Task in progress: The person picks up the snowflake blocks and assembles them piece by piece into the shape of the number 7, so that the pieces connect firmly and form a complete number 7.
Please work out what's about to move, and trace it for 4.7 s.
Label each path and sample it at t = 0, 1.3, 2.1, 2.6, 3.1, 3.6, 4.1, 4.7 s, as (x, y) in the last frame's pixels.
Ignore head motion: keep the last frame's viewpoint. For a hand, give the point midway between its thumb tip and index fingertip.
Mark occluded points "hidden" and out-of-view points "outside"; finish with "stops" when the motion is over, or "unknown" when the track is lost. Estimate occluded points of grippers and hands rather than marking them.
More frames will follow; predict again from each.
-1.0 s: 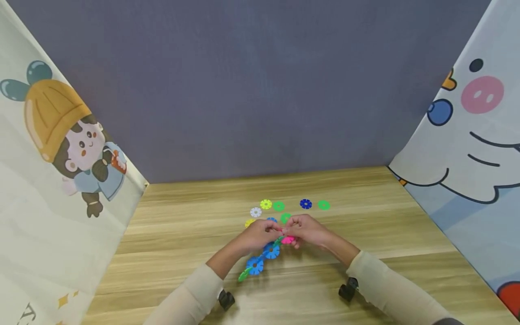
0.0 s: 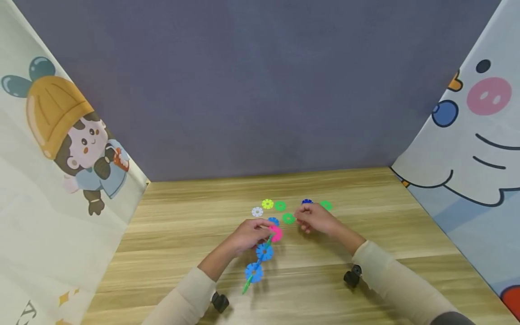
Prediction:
chain of joined snowflake blocks: (262, 257) (266, 258) (269, 254) (273, 253) (275, 251) (277, 250) (276, 252) (270, 247)
pink snowflake block: (275, 234) (272, 231) (273, 227) (275, 226) (276, 226) (276, 226) (274, 228) (268, 224)
green snowflake block: (327, 206) (326, 206) (313, 209) (300, 219) (289, 224) (288, 224) (285, 227) (278, 223)
left hand: (278, 232) (274, 232) (274, 228) (276, 226) (278, 226) (277, 227) (275, 229) (270, 223)
right hand: (298, 218) (330, 208) (318, 210) (303, 222) (292, 229) (288, 230) (283, 230) (288, 221)

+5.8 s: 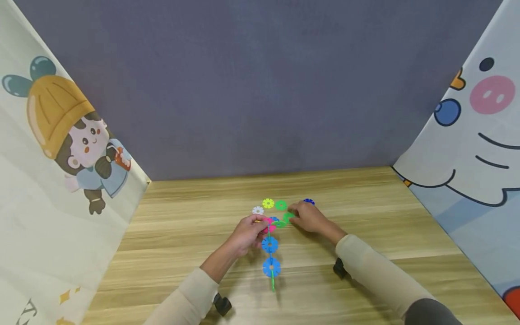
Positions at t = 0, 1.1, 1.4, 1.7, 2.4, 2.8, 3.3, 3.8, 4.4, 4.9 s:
green snowflake block: (288, 218) (296, 219) (297, 218) (297, 221) (294, 224) (293, 225) (290, 227) (291, 229) (292, 229) (287, 229)
left hand: (272, 224) (272, 225) (272, 224) (272, 224) (273, 224) (274, 224) (274, 226) (278, 225) (280, 224) (284, 228)
right hand: (291, 217) (299, 219) (300, 220) (300, 223) (295, 225) (294, 226) (291, 227) (293, 230) (292, 230) (288, 230)

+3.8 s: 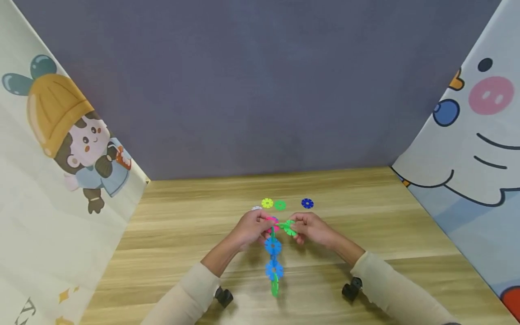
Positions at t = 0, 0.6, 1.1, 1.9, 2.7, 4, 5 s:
chain of joined snowflake blocks: (273, 248) (272, 250) (267, 250) (257, 251) stops
pink snowflake block: (273, 224) (273, 230) (266, 224) (257, 224) stops
green snowflake block: (290, 228) (290, 228) (286, 228) (276, 228) stops
light blue snowflake block: (274, 219) (274, 219) (274, 219) (274, 219) (273, 220) (281, 220) (291, 226)
right hand: (292, 229) (291, 230) (287, 230) (283, 225) (274, 221) (281, 222) (293, 229)

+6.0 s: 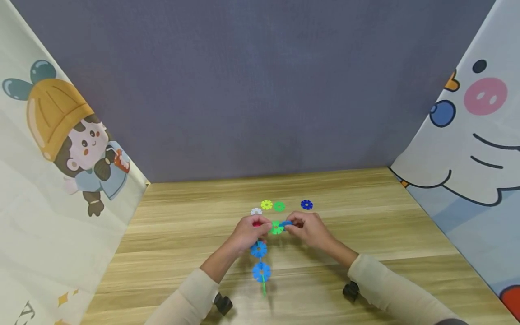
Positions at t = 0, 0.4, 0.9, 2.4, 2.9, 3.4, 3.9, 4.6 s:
chain of joined snowflake blocks: (258, 250) (258, 253) (254, 258) stops
pink snowflake block: (257, 224) (256, 226) (253, 230) stops
green snowflake block: (277, 227) (275, 230) (273, 234) (271, 240) (272, 238) stops
light blue snowflake block: (286, 224) (284, 225) (281, 230) (280, 238) (281, 236) stops
dark blue snowflake block: (306, 205) (306, 205) (306, 205) (306, 204) (305, 205) (307, 205) (308, 206) (303, 216)
left hand: (274, 227) (273, 229) (271, 235) stops
right hand: (287, 230) (285, 231) (283, 236) (304, 204) (308, 201) (309, 204) (311, 204) (307, 215)

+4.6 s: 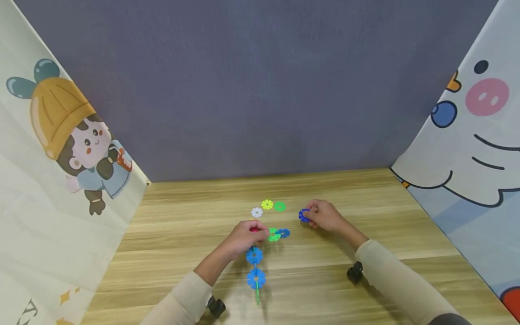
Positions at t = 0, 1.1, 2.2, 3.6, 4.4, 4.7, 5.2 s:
chain of joined snowflake blocks: (254, 257) (255, 255) (254, 255) (257, 258) (255, 272) (256, 277) (263, 282)
pink snowflake block: (254, 230) (254, 229) (254, 227) (255, 239) (246, 252) (246, 257) (247, 262)
green snowflake block: (274, 235) (274, 233) (272, 231) (272, 231) (265, 242) (265, 245) (264, 247)
light blue snowflake block: (284, 233) (283, 231) (281, 229) (281, 228) (272, 236) stops
dark blue snowflake block: (305, 216) (297, 231) (291, 231) (290, 227) (282, 233) stops
left hand: (271, 235) (270, 233) (269, 233) (272, 226) (275, 232) (278, 233) (281, 233)
right hand: (308, 214) (299, 230) (292, 230) (291, 226) (282, 233) stops

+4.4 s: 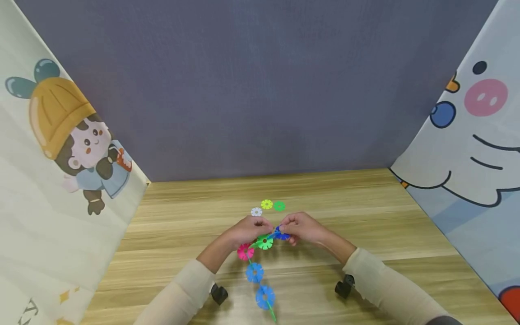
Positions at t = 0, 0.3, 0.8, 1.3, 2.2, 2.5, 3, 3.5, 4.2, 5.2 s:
chain of joined snowflake blocks: (255, 272) (255, 276) (262, 282) (271, 286) (276, 291) (276, 292) (276, 292) (269, 291) (263, 288) (264, 287)
pink snowflake block: (245, 251) (246, 257) (247, 262) (252, 271) (252, 286) (252, 287) (252, 286) (247, 283) (242, 275) (243, 274)
green snowflake block: (255, 245) (255, 249) (256, 254) (259, 260) (255, 272) (255, 273) (255, 272) (251, 270) (248, 264) (249, 263)
green snowflake block: (265, 241) (264, 245) (264, 246) (265, 251) (258, 261) (257, 263) (257, 261) (255, 259) (255, 254) (255, 253)
light blue snowflake block: (272, 236) (272, 238) (271, 239) (271, 242) (261, 249) (260, 251) (260, 250) (259, 248) (260, 245) (261, 244)
dark blue snowflake block: (282, 233) (281, 235) (279, 236) (277, 235) (263, 242) (263, 242) (264, 241) (264, 239) (267, 238) (267, 237)
yellow snowflake block: hidden hidden hidden hidden (251, 223) (251, 223) (251, 223) (256, 224) (268, 222) (275, 227)
left hand: (275, 231) (278, 233) (281, 232) (278, 232) (265, 240) (264, 241) (264, 240) (262, 244) (266, 239) (267, 237)
right hand: (282, 232) (282, 234) (281, 233) (280, 229) (268, 223) (259, 223) (253, 222) (260, 224) (270, 220) (278, 227)

